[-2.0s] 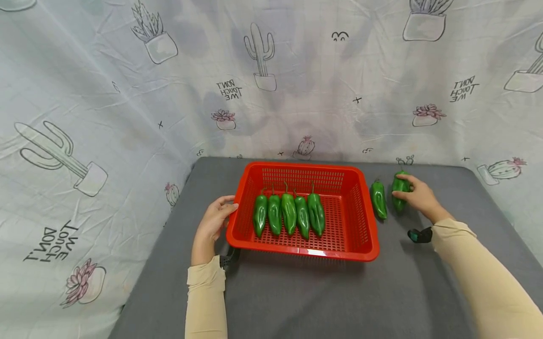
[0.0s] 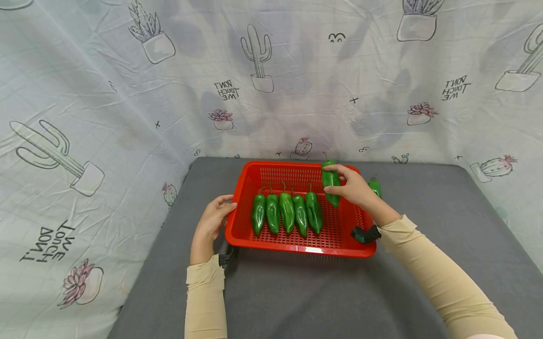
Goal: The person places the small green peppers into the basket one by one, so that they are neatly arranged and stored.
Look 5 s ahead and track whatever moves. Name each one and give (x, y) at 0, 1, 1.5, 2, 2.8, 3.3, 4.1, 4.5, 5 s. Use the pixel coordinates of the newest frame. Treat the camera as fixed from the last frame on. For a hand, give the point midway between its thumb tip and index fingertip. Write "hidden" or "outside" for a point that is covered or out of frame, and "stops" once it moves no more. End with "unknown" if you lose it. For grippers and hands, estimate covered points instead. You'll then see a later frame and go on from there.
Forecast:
small green pepper: (331, 183) (328, 201) (328, 208) (328, 211) stops
right hand: (323, 179) (319, 197) (319, 204) (319, 207) (319, 210) (318, 211) (317, 212) (317, 209) (319, 199)

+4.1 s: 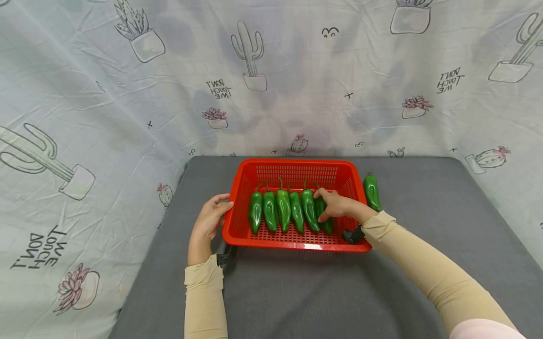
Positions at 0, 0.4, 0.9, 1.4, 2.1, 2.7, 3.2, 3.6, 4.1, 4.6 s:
right hand: (314, 210) (314, 207) (315, 197) (325, 178) (364, 161) (370, 185) (365, 186) (364, 187) (368, 187) (372, 176)

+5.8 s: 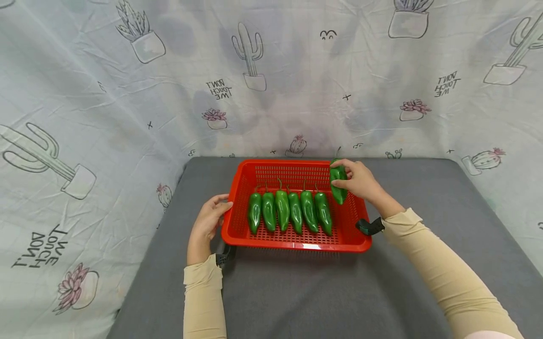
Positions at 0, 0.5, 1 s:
small green pepper: (339, 183) (333, 197) (334, 205)
right hand: (330, 174) (324, 190) (325, 197)

